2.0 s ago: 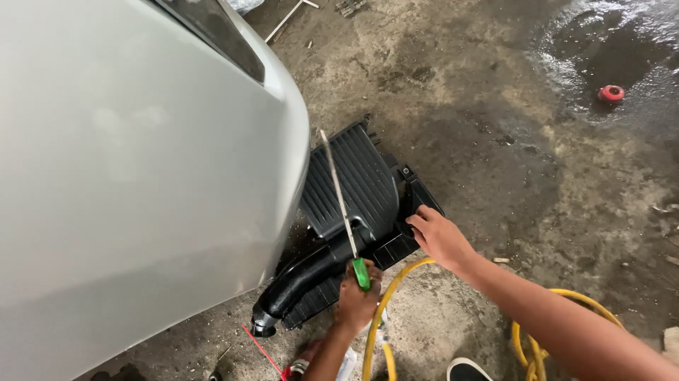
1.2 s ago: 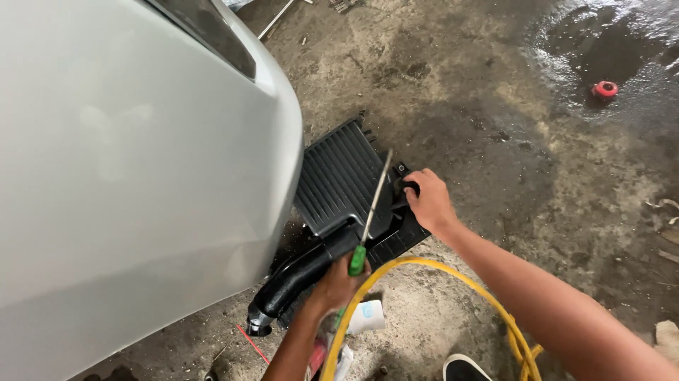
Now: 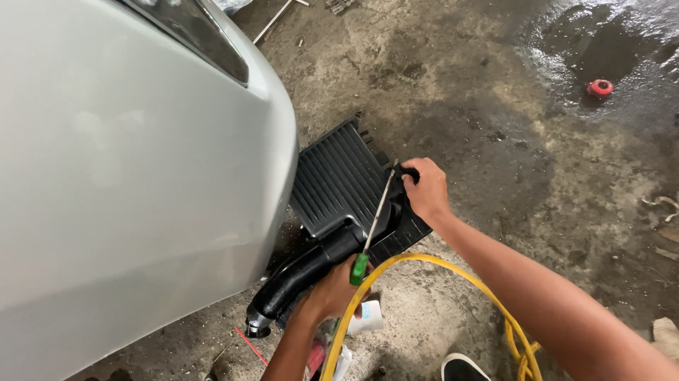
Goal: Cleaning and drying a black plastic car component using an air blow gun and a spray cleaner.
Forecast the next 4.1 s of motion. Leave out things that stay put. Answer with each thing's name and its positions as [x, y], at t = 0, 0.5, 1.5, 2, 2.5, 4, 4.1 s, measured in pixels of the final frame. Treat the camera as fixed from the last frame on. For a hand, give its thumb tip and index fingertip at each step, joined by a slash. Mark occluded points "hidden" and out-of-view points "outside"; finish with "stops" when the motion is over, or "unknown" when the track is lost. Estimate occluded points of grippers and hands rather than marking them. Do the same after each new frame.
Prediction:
green air blow gun with yellow hose: [359, 269] [350, 264] [357, 241] [344, 245] [344, 238] [361, 249] [360, 250]
left hand: [369, 286]/[374, 277] [363, 282]/[366, 270] [372, 267]/[374, 256] [354, 265]/[358, 243] [355, 259]/[359, 241] [372, 275]/[372, 265] [369, 271]/[370, 262]
right hand: [407, 174]/[402, 166] [403, 184]/[401, 173] [405, 184]/[404, 176] [404, 182]/[403, 174] [398, 183]/[395, 176] [412, 195]/[410, 186] [412, 195]/[410, 187]

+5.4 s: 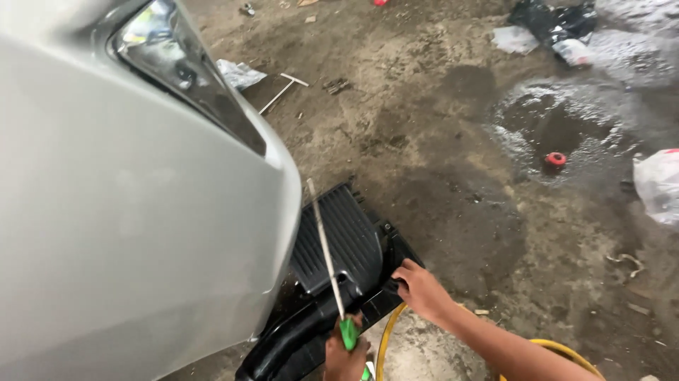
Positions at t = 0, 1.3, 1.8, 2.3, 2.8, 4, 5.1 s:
left hand: [362, 341]/[359, 325] [372, 333]/[348, 295] [370, 332]/[348, 293] [371, 333]/[349, 294] stops
right hand: [401, 283]/[391, 280] [401, 273]/[393, 265] [400, 282]/[392, 272] [407, 311]/[400, 309] [393, 304]/[390, 294] [392, 275]/[383, 275] [404, 265]/[396, 255]

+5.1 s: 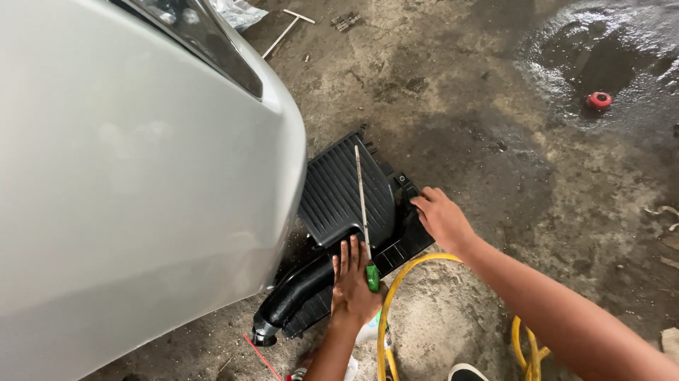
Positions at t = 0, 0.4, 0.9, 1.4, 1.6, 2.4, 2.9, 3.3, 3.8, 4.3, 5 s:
green air blow gun with yellow hose: [372, 277] [373, 278] [373, 277] [372, 275] [371, 275] [371, 276] [364, 294] [363, 288] [367, 289] [370, 286] [391, 290]
left hand: [387, 281]/[362, 242] [387, 282]/[363, 242] [388, 280]/[363, 242] [385, 279]/[363, 242] [384, 279]/[361, 243] [383, 279]/[360, 242] [378, 289]/[381, 287] [375, 292]/[379, 286] [381, 291]/[382, 282] [384, 289]/[387, 274] [405, 294]/[406, 287]
right hand: [420, 212]/[412, 202] [420, 207]/[412, 198] [419, 211]/[415, 204] [413, 210]/[407, 207] [399, 234]/[394, 232] [392, 225]/[386, 224] [397, 229]/[391, 224] [397, 231]/[392, 226] [398, 230]/[393, 226] [399, 231]/[394, 227] [411, 211]/[409, 209]

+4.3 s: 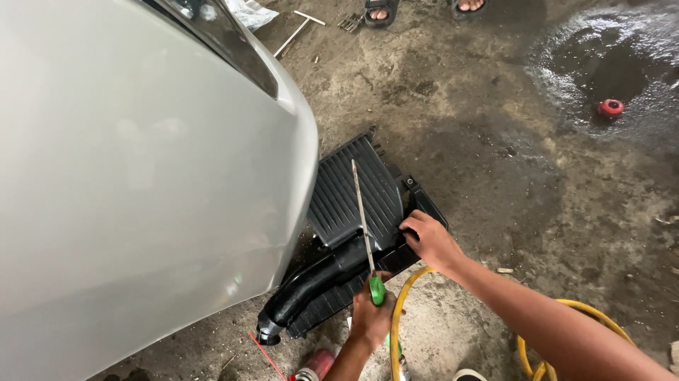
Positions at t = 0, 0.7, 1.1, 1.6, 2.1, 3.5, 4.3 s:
green air blow gun with yellow hose: [377, 289] [398, 293] [396, 290] [367, 283] [361, 258] stops
left hand: [392, 292]/[394, 277] [412, 298]/[414, 291] [411, 293]/[415, 287] [383, 289]/[388, 278] [378, 266]/[367, 235] [383, 264]/[373, 237] [378, 269]/[373, 240]
right hand: [407, 234]/[402, 230] [420, 215]/[418, 212] [420, 217]/[417, 213] [409, 210]/[406, 206] [393, 232]/[391, 230] [393, 237]/[394, 233] [423, 232]/[422, 227]

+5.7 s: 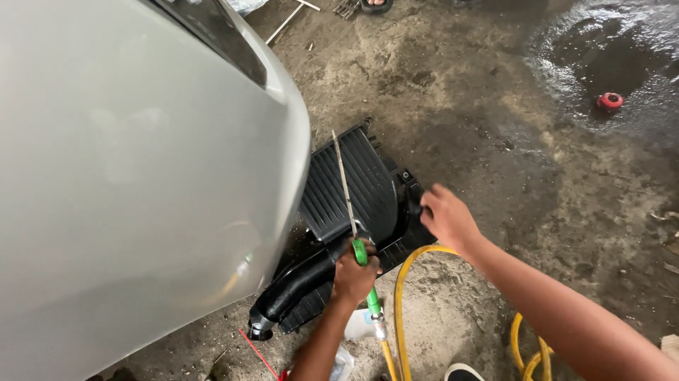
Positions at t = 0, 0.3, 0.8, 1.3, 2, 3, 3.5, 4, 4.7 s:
green air blow gun with yellow hose: [360, 251] [351, 265] [384, 265] [366, 268] [366, 274] [360, 273] [366, 259] [373, 268] [373, 268]
left hand: [375, 260]/[374, 247] [362, 256]/[372, 259] [397, 264]/[392, 291] [377, 277]/[377, 294] [362, 308]/[368, 316] [366, 304]/[367, 310] [380, 260]/[366, 234] [387, 271]/[371, 242] [386, 272]/[370, 242]
right hand: [425, 214]/[428, 209] [428, 212]/[424, 205] [432, 199]/[430, 193] [433, 193]/[428, 188] [436, 191]/[433, 185] [432, 190]/[429, 186] [405, 197]/[403, 189] [406, 194]/[410, 200] [403, 196]/[402, 186]

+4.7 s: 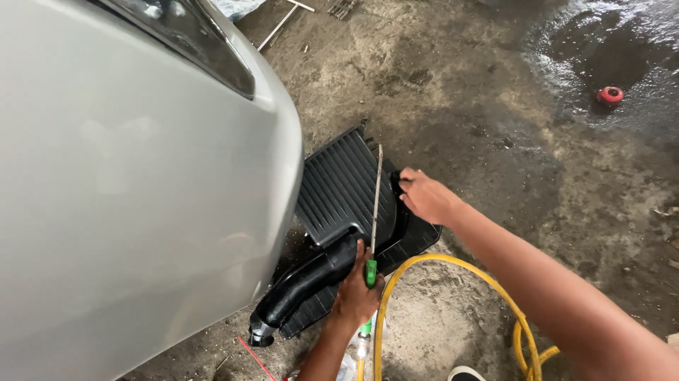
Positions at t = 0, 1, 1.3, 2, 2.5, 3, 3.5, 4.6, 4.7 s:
green air blow gun with yellow hose: [371, 272] [372, 272] [372, 272] [371, 272] [372, 272] [367, 271] [361, 278] [345, 274] [342, 273]
left hand: [385, 276]/[368, 246] [385, 276]/[368, 245] [386, 277]/[369, 247] [387, 279]/[367, 246] [385, 278]/[367, 245] [381, 270]/[363, 241] [378, 272]/[387, 278] [358, 271]/[364, 297] [358, 272]/[358, 302]
right hand: [401, 198]/[400, 187] [399, 202]/[399, 194] [404, 196]/[404, 183] [408, 183]/[408, 183] [412, 235]/[408, 231] [415, 247]/[408, 241] [450, 233]/[421, 224] [424, 215]/[420, 207] [423, 220]/[419, 212]

